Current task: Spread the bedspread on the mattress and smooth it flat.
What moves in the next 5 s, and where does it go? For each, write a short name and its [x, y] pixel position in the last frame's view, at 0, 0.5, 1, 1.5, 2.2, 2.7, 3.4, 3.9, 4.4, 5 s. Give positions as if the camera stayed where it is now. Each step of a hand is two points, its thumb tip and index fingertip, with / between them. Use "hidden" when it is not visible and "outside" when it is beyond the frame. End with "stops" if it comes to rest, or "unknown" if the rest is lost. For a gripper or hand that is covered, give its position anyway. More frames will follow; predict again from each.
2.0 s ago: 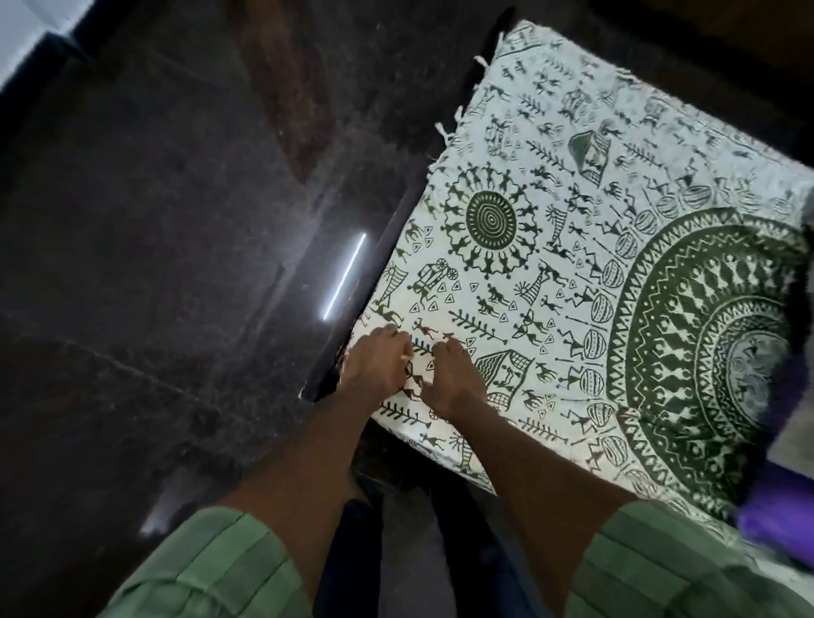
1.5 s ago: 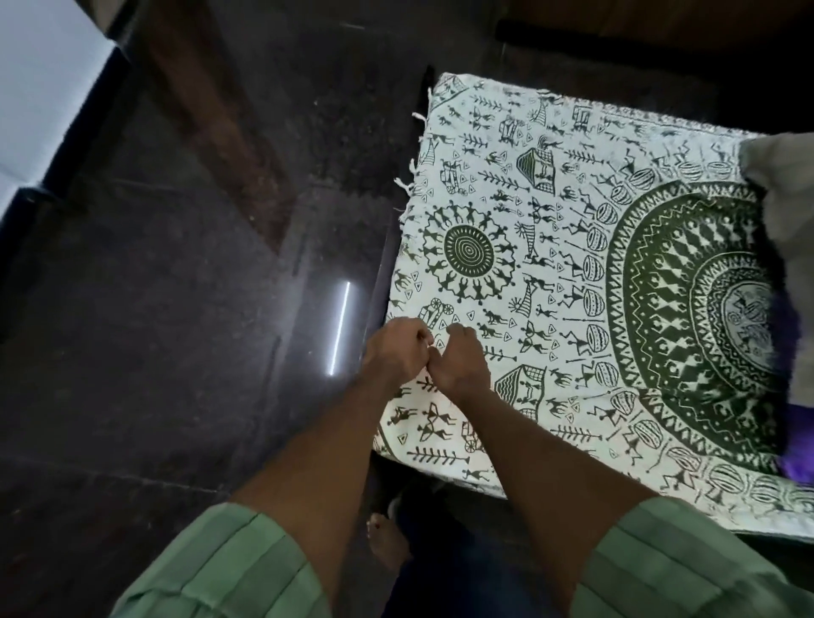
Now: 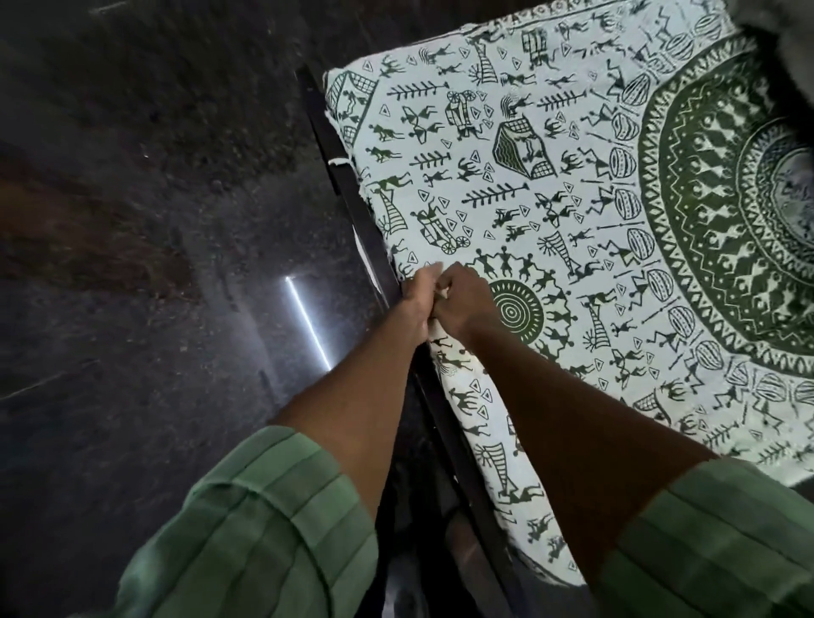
green and white patterned bedspread: [598, 242] [598, 202] [581, 130] [565, 121] [566, 129] [582, 203] [618, 201] [633, 238] [683, 312] [737, 352]
left hand: [444, 265]/[454, 288] [406, 223]/[421, 232] [356, 135]/[360, 150] [355, 71]/[377, 109] [368, 77]/[380, 108] [360, 179]/[353, 203] [419, 145]/[414, 156] [506, 277]/[499, 283] [630, 513]/[615, 507] [705, 530]/[684, 503]
right hand: [437, 299]/[440, 286] [412, 237]/[412, 224] [387, 156]/[389, 153] [342, 149]/[343, 157] [298, 156]/[314, 163] [330, 208]/[348, 211] [405, 180]/[431, 169] [501, 304]/[527, 303] [600, 514]/[617, 497] [694, 535]/[725, 508]

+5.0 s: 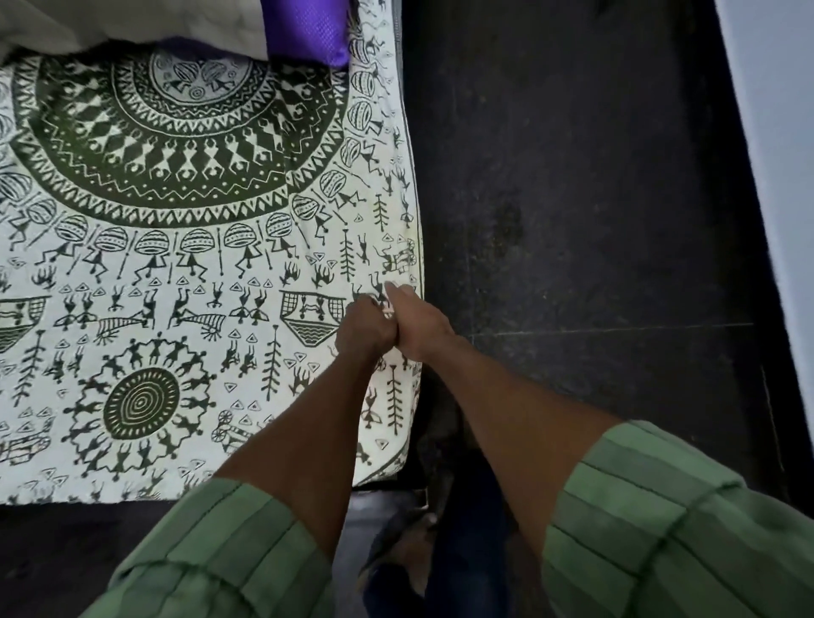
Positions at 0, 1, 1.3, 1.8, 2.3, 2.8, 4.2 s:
green and white patterned bedspread: [203, 248] [220, 160] [243, 172] [238, 133] [254, 120] [317, 113] outside
left hand: [392, 313]/[378, 313] [391, 115]/[374, 125] [429, 125]/[419, 135] [377, 62]/[381, 76] [387, 6]/[373, 14] [406, 23]/[390, 20] outside
right hand: [392, 325]/[388, 284] [390, 102]/[402, 107] [434, 108]/[445, 111] [372, 48]/[377, 53] outside [406, 5]/[419, 34] outside

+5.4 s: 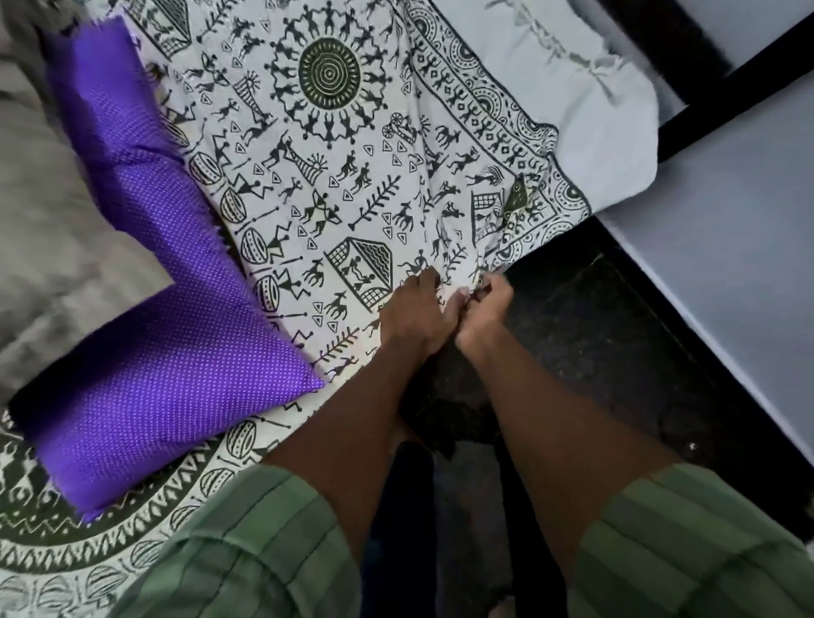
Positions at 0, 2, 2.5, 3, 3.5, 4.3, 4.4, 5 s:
green and white patterned bedspread: [343, 217] [395, 135] [391, 67] [383, 50] [380, 54] [383, 63] [392, 65] [433, 138]
left hand: [461, 290]/[433, 278] [604, 197]/[587, 178] [621, 134]/[601, 114] [584, 79]/[574, 101] [584, 93]/[573, 94] [596, 124]/[573, 106] [603, 129]/[584, 110] [613, 171]/[598, 172]
right hand: [477, 276]/[468, 284] [608, 170]/[586, 187] [671, 158]/[665, 183] [573, 96]/[583, 69] [598, 74]/[617, 63] [594, 110]/[632, 77] [600, 127]/[633, 89] [616, 148]/[597, 155]

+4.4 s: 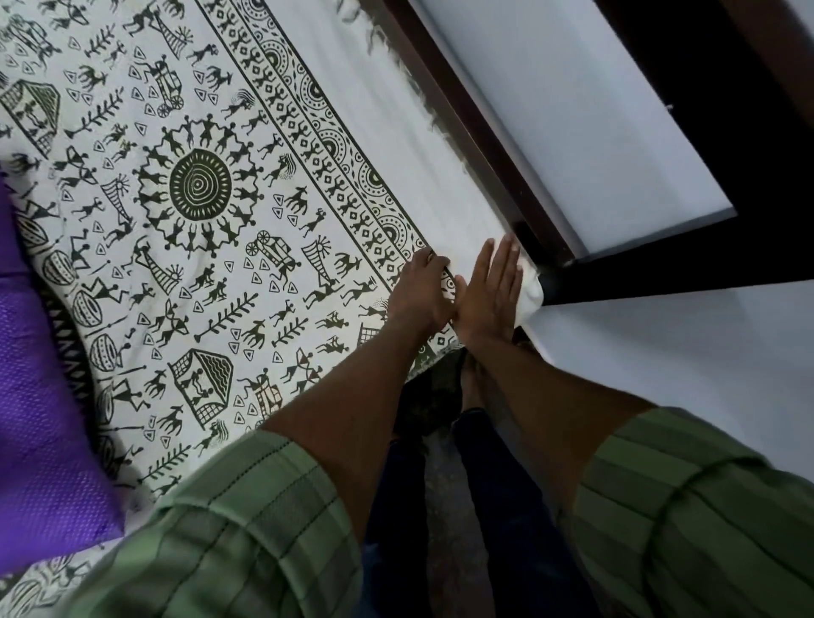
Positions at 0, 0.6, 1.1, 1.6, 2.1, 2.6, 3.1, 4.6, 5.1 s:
green and white patterned bedspread: [235, 210] [268, 290] [304, 319] [309, 305] [321, 313] [314, 324] [312, 319] [235, 242] [238, 226]
left hand: [454, 290]/[445, 262] [459, 334]/[447, 329] [447, 340]/[450, 325] [465, 368]/[465, 359] [404, 345]/[416, 323] [443, 350]/[442, 359] [404, 361]/[409, 355] [463, 198]/[452, 183] [464, 158]/[449, 174]
right hand: [464, 276]/[498, 245] [477, 299]/[462, 301] [483, 297]/[461, 290] [500, 303]/[465, 297] [479, 322]/[464, 315] [460, 338]/[457, 347] [445, 339]/[444, 329] [470, 188]/[487, 199] unknown

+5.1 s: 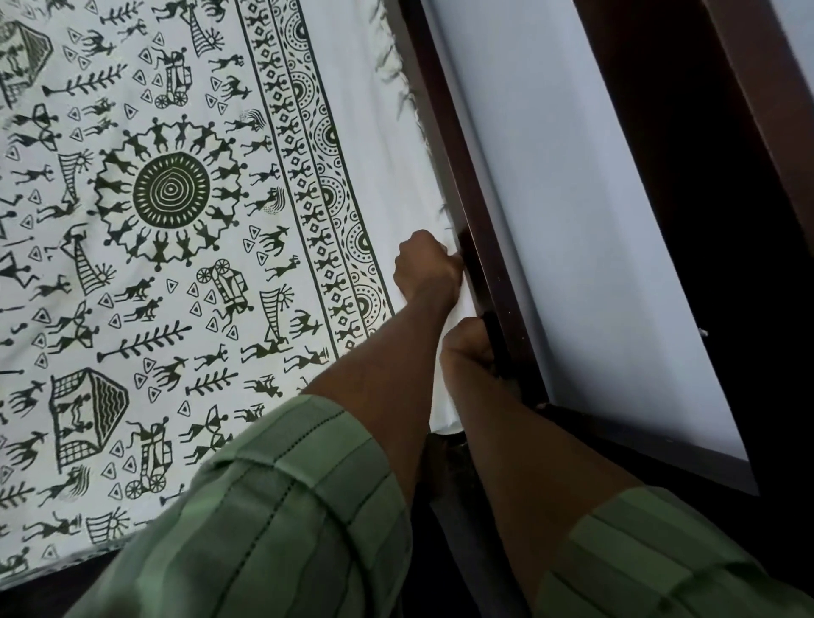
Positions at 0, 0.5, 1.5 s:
green and white patterned bedspread: [191, 248] [186, 238] [180, 293]
left hand: [463, 250]/[443, 261] [450, 256]/[463, 266] [370, 421]/[353, 402]

